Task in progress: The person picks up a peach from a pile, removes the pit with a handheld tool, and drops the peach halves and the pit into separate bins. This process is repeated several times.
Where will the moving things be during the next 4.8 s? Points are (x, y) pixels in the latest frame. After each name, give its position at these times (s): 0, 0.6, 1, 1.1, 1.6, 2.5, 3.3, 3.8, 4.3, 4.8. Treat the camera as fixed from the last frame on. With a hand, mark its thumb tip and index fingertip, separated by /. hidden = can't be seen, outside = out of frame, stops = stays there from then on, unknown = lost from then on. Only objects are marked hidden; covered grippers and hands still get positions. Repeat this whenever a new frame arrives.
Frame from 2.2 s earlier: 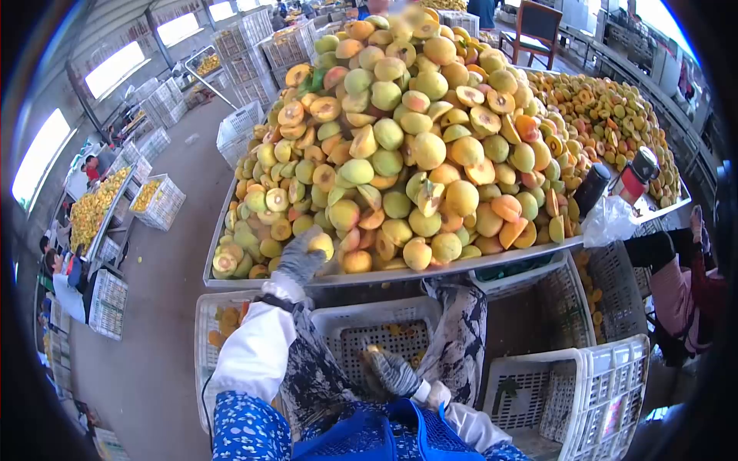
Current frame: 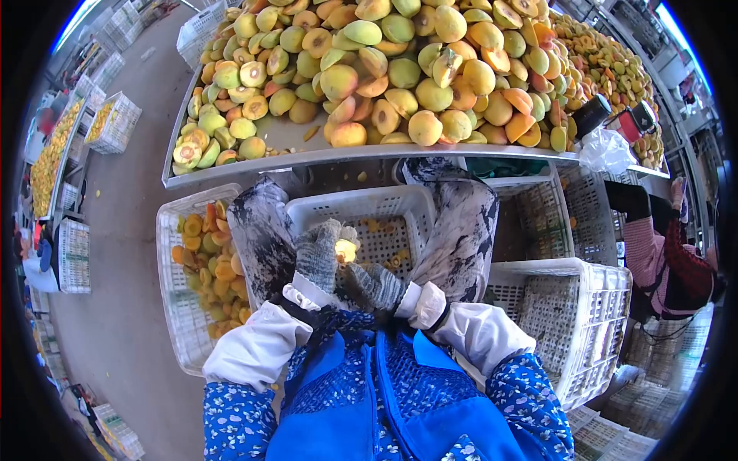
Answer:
wooden-handled pitting tool: (348, 272) (338, 276) (342, 289) (340, 289) (355, 263) (382, 206) (354, 247) (356, 252) (354, 261) (358, 266)
yellow peach half: (345, 249) (333, 254) (336, 262) (333, 260) hidden hidden hidden hidden hidden hidden
red-blushed peach half: (343, 112) (343, 112) (343, 112) (343, 112) (343, 112) (332, 211) (338, 240) (345, 239) (349, 242) (352, 239)
left hand: (333, 222)/(346, 234) (320, 232)/(336, 241) (327, 233)/(344, 248) (320, 225)/(342, 241) (315, 139)/(289, 116) (311, 196)/(322, 184) (318, 212)/(344, 216) (333, 208)/(347, 217) (330, 259)/(340, 267) (346, 214)/(360, 229)
right hand: (360, 293)/(341, 267) (341, 295)/(326, 280) (350, 277)/(351, 308) (348, 268)/(339, 300) (358, 249)/(351, 278) (365, 218)/(359, 209) (358, 256)/(352, 251) (357, 257)/(350, 258) (363, 259)/(351, 257) (360, 266)/(352, 273)

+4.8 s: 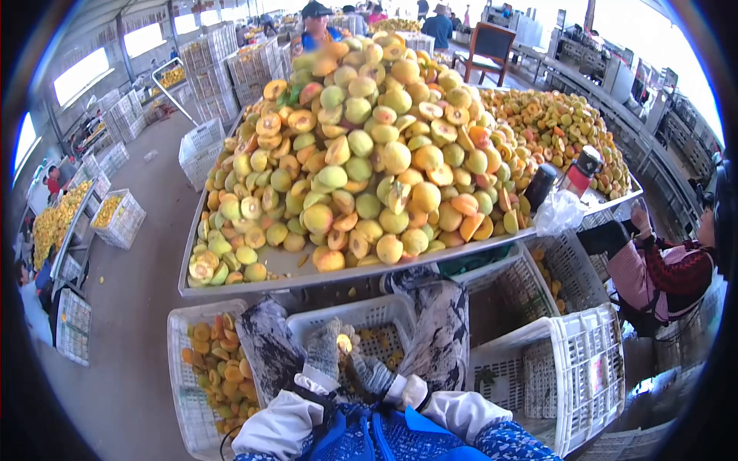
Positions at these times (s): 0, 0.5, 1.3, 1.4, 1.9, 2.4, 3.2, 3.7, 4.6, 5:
wooden-handled pitting tool: (349, 363) (352, 357) (356, 362) (350, 361) (362, 352) (357, 355) (339, 339) (336, 341) (353, 356) (348, 361)
red-blushed peach half: (344, 343) (352, 343) (239, 347) hidden hidden hidden hidden hidden hidden hidden
large yellow-green blushed peach half: (318, 218) (318, 218) (318, 218) (318, 218) (319, 214) (294, 243) (308, 329) (324, 336) (344, 343) (340, 346)
left hand: (334, 323)/(347, 333) (345, 323)/(358, 331) (224, 336)/(232, 337) (219, 337)/(208, 333) (325, 240)/(336, 217) (302, 247)/(295, 229) (283, 314)/(304, 312) (322, 329)/(319, 321) (334, 324)/(346, 328) (327, 329)/(340, 337)
right hand: (351, 363)/(346, 369) (356, 358)/(353, 369) (359, 351)/(350, 373) (356, 348)/(347, 368) (348, 346)/(343, 364) (348, 345)/(342, 360) (345, 355)/(341, 342) (339, 347)/(336, 348) (362, 349)/(351, 374) (351, 364)/(348, 377)

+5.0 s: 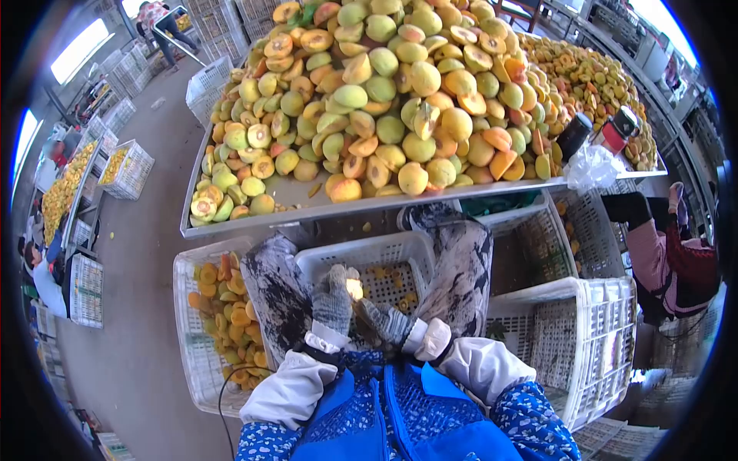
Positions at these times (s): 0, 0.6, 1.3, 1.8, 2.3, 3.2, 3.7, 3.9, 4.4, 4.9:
wooden-handled pitting tool: (361, 305) (364, 324) (357, 320) (365, 300) (358, 287) (353, 293) (357, 308) (357, 296) (362, 299) (363, 303)
large yellow-green blushed peach half: (353, 288) (365, 304) hidden hidden hidden hidden hidden hidden hidden hidden
orange-yellow peach half: (345, 190) (345, 190) (345, 190) (343, 188) (299, 240) (346, 287) (346, 303) (347, 290) (355, 284) (356, 285)
left hand: (339, 269)/(353, 277) (362, 288)/(371, 290) (269, 223)/(240, 211) (353, 190)/(325, 172) (279, 215)/(299, 219) (341, 275)/(346, 270) (353, 294)/(356, 291) (343, 269)/(354, 274) (340, 260)/(351, 269) (350, 268)/(353, 272)
right hand: (363, 310)/(359, 324) (370, 316)/(356, 330) (359, 309)/(356, 331) (370, 294)/(366, 316) (359, 293)/(349, 293) (353, 299)/(348, 298) (355, 315)/(350, 312) (358, 302)/(350, 307) stops

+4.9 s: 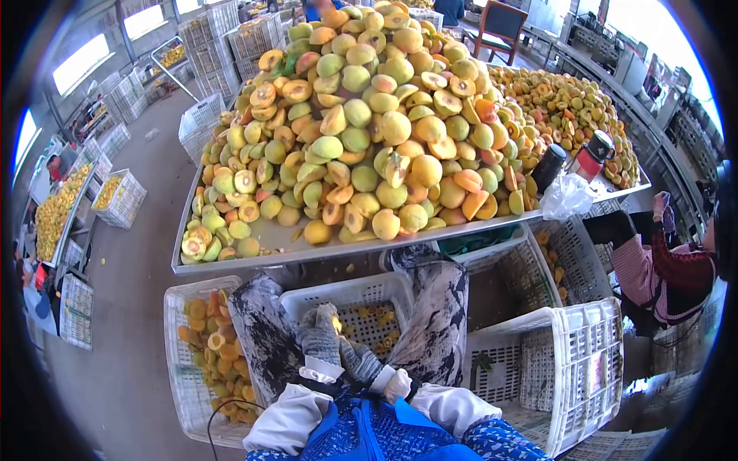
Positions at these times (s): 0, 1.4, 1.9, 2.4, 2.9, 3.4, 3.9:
wooden-handled pitting tool: (343, 340) (341, 337) (342, 353) (328, 349) (331, 339) (334, 354) (337, 364)
orange-yellow peach half: (336, 324) (331, 327) (334, 348) (328, 324) (331, 318) (336, 332) (337, 339)
left hand: (329, 308)/(332, 312) (324, 324)/(327, 321) (332, 314)/(336, 316) (330, 313)/(330, 315) (324, 301)/(336, 308) (337, 318)/(343, 325) (330, 323)/(341, 326)
right hand: (340, 344)/(330, 344) (340, 348)/(341, 338) (339, 359)/(335, 357) (335, 343)/(312, 357) (335, 340)/(319, 354) (335, 342)/(323, 358) (340, 350)/(325, 367)

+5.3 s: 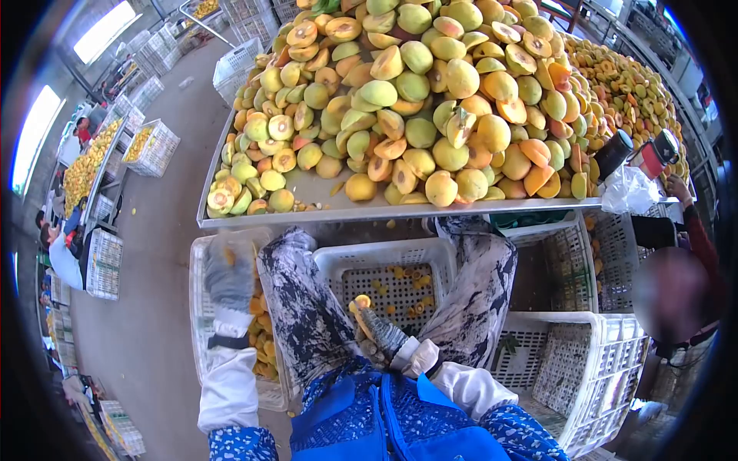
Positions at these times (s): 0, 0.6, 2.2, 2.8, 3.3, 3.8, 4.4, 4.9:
wooden-handled pitting tool: (362, 320) (366, 313) (371, 298) (370, 314) (370, 328) (376, 328) (383, 304) (361, 307)
golden peach half: (360, 187) (342, 181) (361, 286) (365, 298) (371, 303) hidden hidden hidden
yellow peach half: (309, 156) (309, 156) (309, 156) (309, 156) (309, 156) (309, 156) (310, 154) (292, 244)
left hand: (252, 246)/(233, 232) (348, 183)/(330, 167) (345, 279)/(360, 272) (351, 280)/(368, 281) (358, 288)/(373, 294) (258, 272)/(248, 257) (310, 167)/(308, 143) (277, 242)/(290, 233)
right hand: (368, 311)/(361, 338) (372, 306)/(364, 330) (373, 307)/(371, 302) (377, 339)/(368, 313) (372, 325)/(366, 339) (390, 313)/(375, 344) (389, 294)/(373, 318) (365, 307)/(356, 317)

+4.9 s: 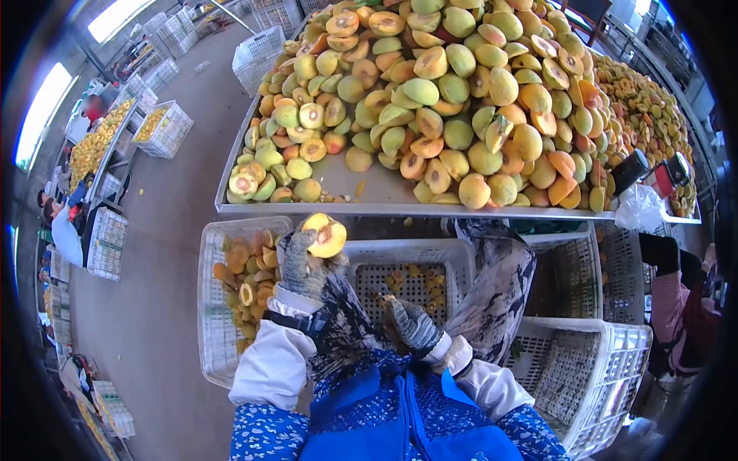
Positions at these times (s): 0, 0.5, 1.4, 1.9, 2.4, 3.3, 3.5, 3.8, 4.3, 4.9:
wooden-handled pitting tool: (389, 303) (395, 276) (402, 293) (392, 300) (401, 314) (408, 326) (409, 313) (396, 306) (402, 302) (384, 302)
yellow peach half: (324, 235) (375, 286) (382, 282) (388, 289) (395, 296) (381, 287) (301, 280) hidden hidden hidden
pale yellow-green peach half: (310, 115) (310, 115) (310, 115) (310, 115) (310, 115) (310, 115) (310, 115) (310, 115) (295, 126) (332, 237)
left hand: (310, 232)/(322, 224) (382, 282)/(382, 275) (382, 274)/(384, 268) (375, 272)/(389, 271) (388, 267)/(406, 281) (359, 254)/(385, 266) (293, 265)/(292, 261) (272, 155)/(252, 133) (293, 141)/(297, 108) (309, 220)/(332, 222)
right hand: (393, 303)/(382, 313) (384, 287)/(392, 267) (403, 302)/(395, 297) (396, 305)/(387, 310) (405, 316)/(390, 324) (404, 300)/(385, 308) (416, 299)/(398, 320) (402, 294)/(392, 320) (409, 286)/(396, 315) (382, 311)/(378, 305)

